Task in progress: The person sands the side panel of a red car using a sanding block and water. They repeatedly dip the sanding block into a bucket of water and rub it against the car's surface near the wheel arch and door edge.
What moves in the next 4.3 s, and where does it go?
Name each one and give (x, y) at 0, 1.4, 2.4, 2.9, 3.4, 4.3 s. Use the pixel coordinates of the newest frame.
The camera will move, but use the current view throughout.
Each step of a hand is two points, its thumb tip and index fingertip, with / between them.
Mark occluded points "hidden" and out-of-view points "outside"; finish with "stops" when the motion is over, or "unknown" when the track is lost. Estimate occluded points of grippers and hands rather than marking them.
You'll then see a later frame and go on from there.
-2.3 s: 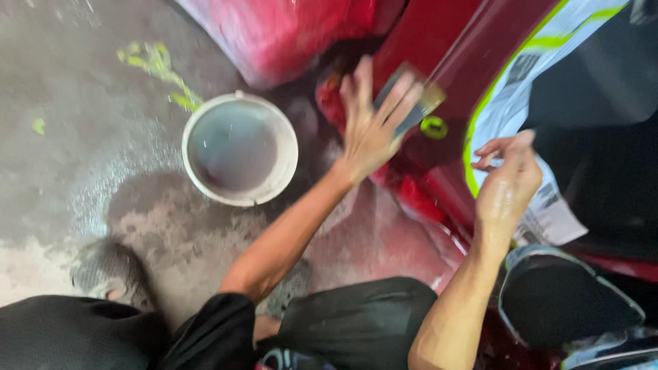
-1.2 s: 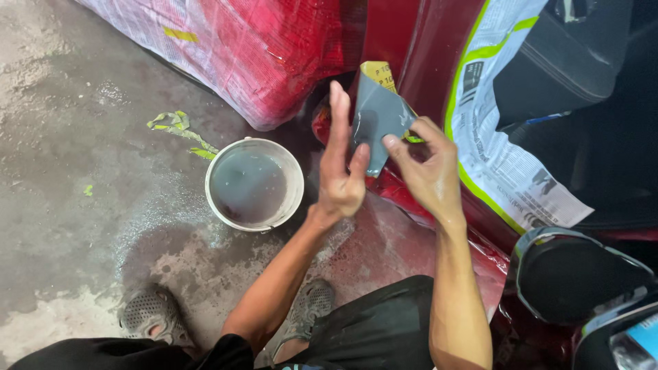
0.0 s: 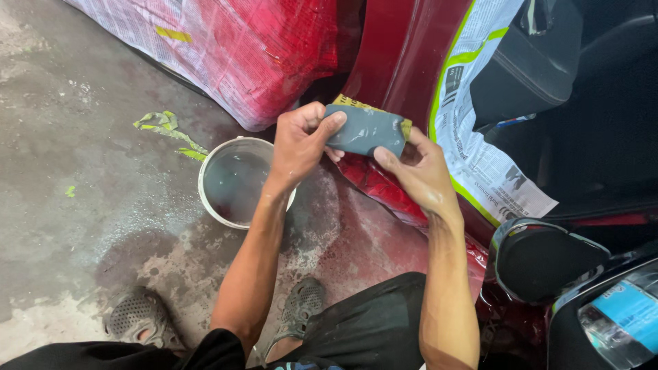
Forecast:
sanding block wrapped in grey sandpaper: (367, 128) (254, 182) (373, 131) (394, 102) (371, 150) (371, 145)
left hand: (333, 114)/(331, 129) (266, 191)/(262, 177) (384, 121)/(383, 89) (391, 132)/(382, 106) (373, 159)/(367, 129) (380, 143)/(375, 119)
right hand: (386, 154)/(388, 140) (397, 131)/(401, 123) (426, 130)/(422, 128) (418, 132)/(417, 129) (429, 137)/(425, 135) (424, 124)/(420, 125)

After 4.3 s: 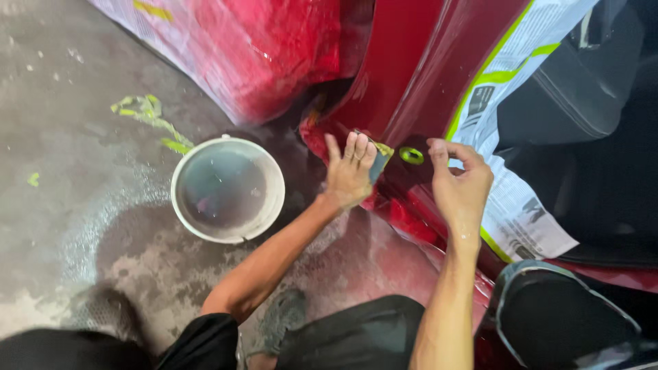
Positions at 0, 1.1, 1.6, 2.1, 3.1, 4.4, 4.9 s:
sanding block wrapped in grey sandpaper: (373, 159) (395, 134) (405, 109) (406, 105) outside outside hidden
left hand: (384, 157)/(380, 131) (386, 146)/(382, 114) (401, 131)/(400, 95) (419, 98)/(417, 39) (431, 47)/outside outside unknown
right hand: (436, 147)/(433, 147) (435, 151)/(433, 151) (438, 152)/(436, 152) (441, 147)/(435, 151) (441, 151)/(438, 159) (439, 157)/(439, 164) (439, 157)/(438, 165)

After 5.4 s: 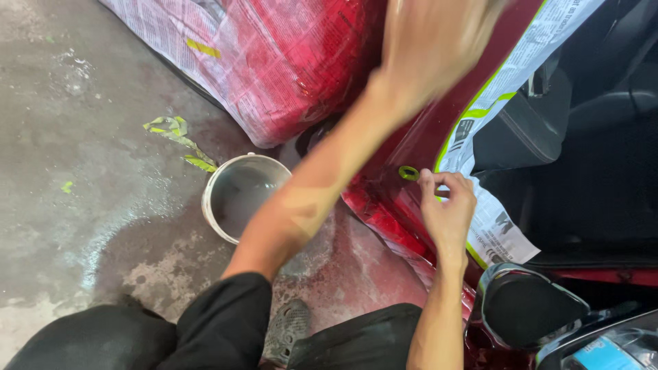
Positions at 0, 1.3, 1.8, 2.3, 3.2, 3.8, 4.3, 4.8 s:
sanding block wrapped in grey sandpaper: hidden (455, 92) (451, 78) (409, 130) (480, 11) outside outside outside
left hand: (480, 58)/outside (428, 133)/(423, 94) (433, 123)/(423, 83) (417, 142)/(410, 105) (468, 77)/(463, 14) outside outside outside
right hand: (424, 172)/(426, 178) (433, 182)/(433, 187) (434, 182)/(432, 184) (437, 180)/(435, 180) (431, 178)/(430, 179) (423, 179)/(428, 179) (420, 174)/(424, 174) (404, 166)/(407, 166)

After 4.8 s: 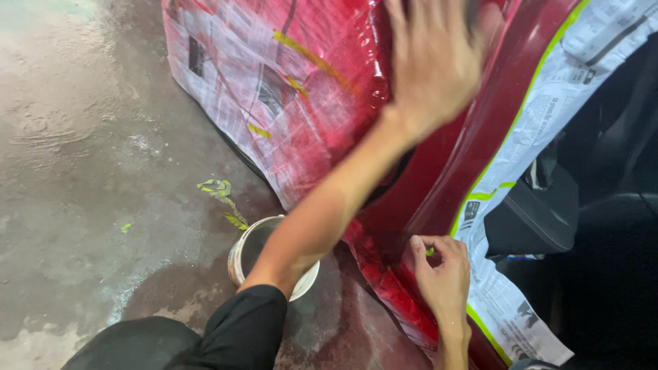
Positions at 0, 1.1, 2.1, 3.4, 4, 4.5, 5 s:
sanding block wrapped in grey sandpaper: (465, 14) (491, 39) (436, 186) (303, 199) (299, 235) (306, 239) (296, 254)
left hand: (494, 13)/outside (527, 53)/(498, 7) (461, 192)/(441, 146) (298, 189)/(289, 197) (299, 233)/(294, 237) (306, 236)/(303, 241) (296, 249)/(292, 251)
right hand: (415, 242)/(419, 243) (403, 245)/(407, 244) (432, 260)/(435, 258) (224, 280)/(237, 261) (362, 209)/(361, 205) unknown

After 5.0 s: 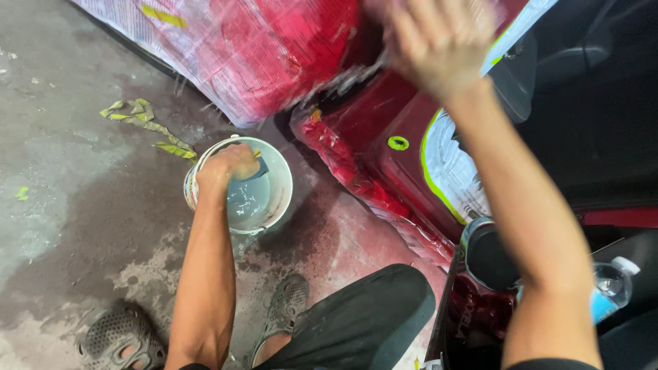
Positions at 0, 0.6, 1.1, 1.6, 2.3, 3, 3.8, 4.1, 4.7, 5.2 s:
sanding block wrapped in grey sandpaper: (255, 165) (235, 170) hidden hidden (231, 182) (258, 154) (252, 124) (260, 122) (241, 148) (289, 117)
wet purple rag: hidden (328, 151) (240, 204) (240, 209) (239, 199) stops
left hand: (254, 161)/(249, 163) (245, 170)/(233, 168) (266, 158)/(241, 161) (233, 161)/(227, 153) (248, 157)/(246, 158) (254, 147)/(239, 150) (230, 98)/(233, 104) (242, 91)/(245, 98) (151, 76)/(174, 102) (202, 87)/(210, 98)

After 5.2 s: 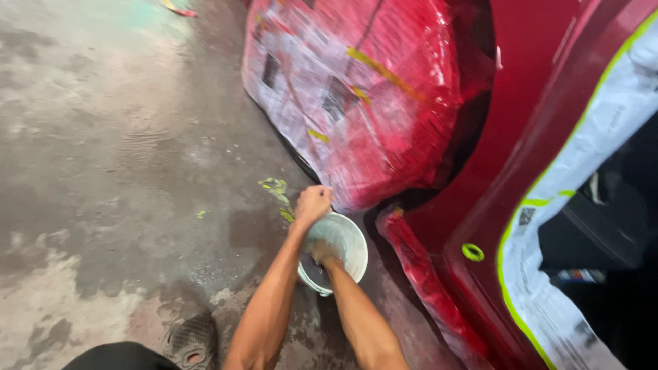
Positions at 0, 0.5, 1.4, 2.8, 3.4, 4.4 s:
sanding block wrapped in grey sandpaper: (383, 215) (440, 190) (517, 87) (520, 85) outside (511, 114)
left hand: (329, 187)/(330, 195) (350, 193)/(346, 200) (399, 181)/(388, 192) (374, 95)/(386, 107) (337, 77)/(354, 86) (321, 87)/(336, 97)
right hand: (297, 245)/(302, 238) (452, 203)/(451, 185) (503, 108)/(533, 72) (493, 106)/(514, 51) (484, 5)/outside (477, 103)/(563, 55)

